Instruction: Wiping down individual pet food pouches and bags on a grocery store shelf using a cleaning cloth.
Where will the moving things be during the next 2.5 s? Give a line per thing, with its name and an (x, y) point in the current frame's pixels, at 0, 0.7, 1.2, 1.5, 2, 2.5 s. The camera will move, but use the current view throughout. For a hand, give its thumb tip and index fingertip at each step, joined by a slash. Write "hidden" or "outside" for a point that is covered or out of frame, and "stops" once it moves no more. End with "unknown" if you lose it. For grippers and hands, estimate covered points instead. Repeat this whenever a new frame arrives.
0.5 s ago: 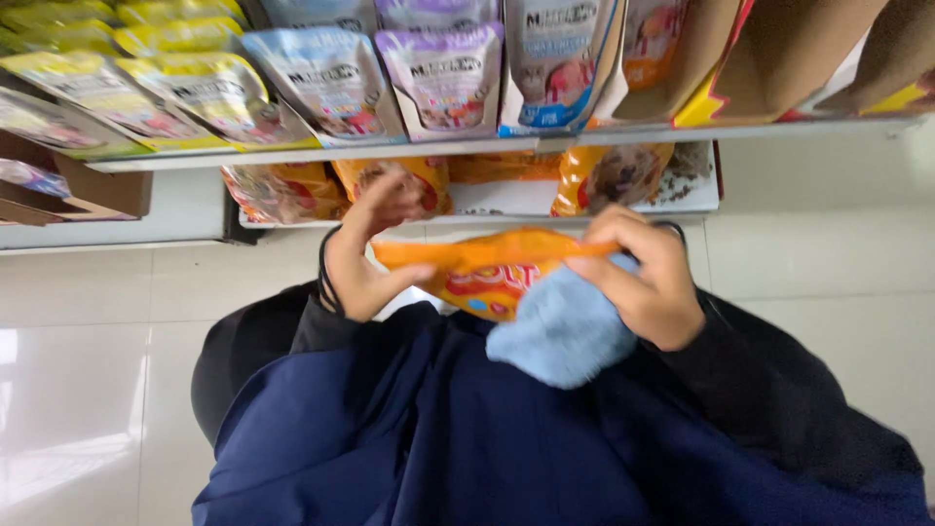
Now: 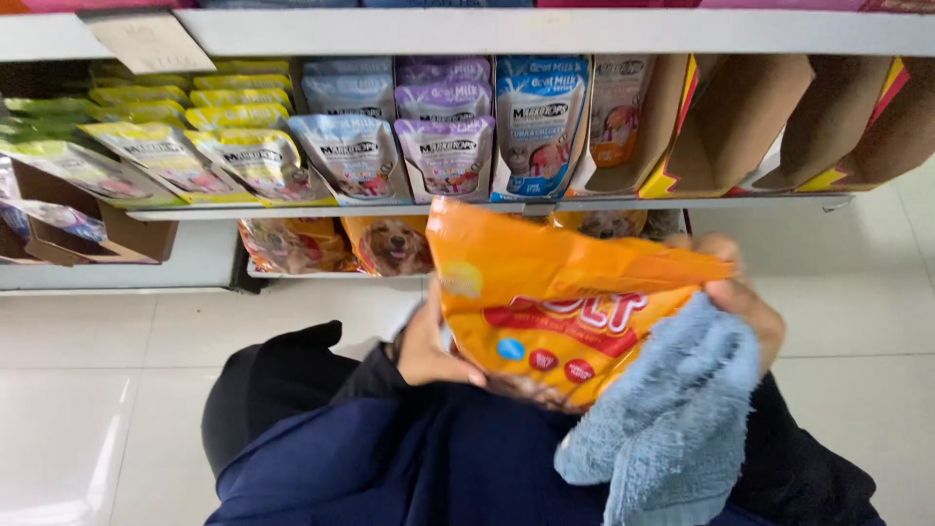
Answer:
orange Bolt dog food bag: (555, 307) (481, 278) (499, 277) (508, 336) (510, 341) (497, 283)
light blue cleaning cloth: (672, 416) (605, 302) (456, 417) (564, 295) (568, 309) (474, 392)
left hand: (484, 388)/(487, 289) (441, 352)/(441, 307) (443, 358)/(448, 311) (486, 393)/(488, 334) (492, 396)/(497, 337) (435, 360)/(437, 317)
right hand: (710, 287)/(711, 282) (699, 266)/(690, 230) (463, 408)/(437, 401) (532, 308)/(574, 232) (579, 296)/(571, 252) (469, 409)/(438, 395)

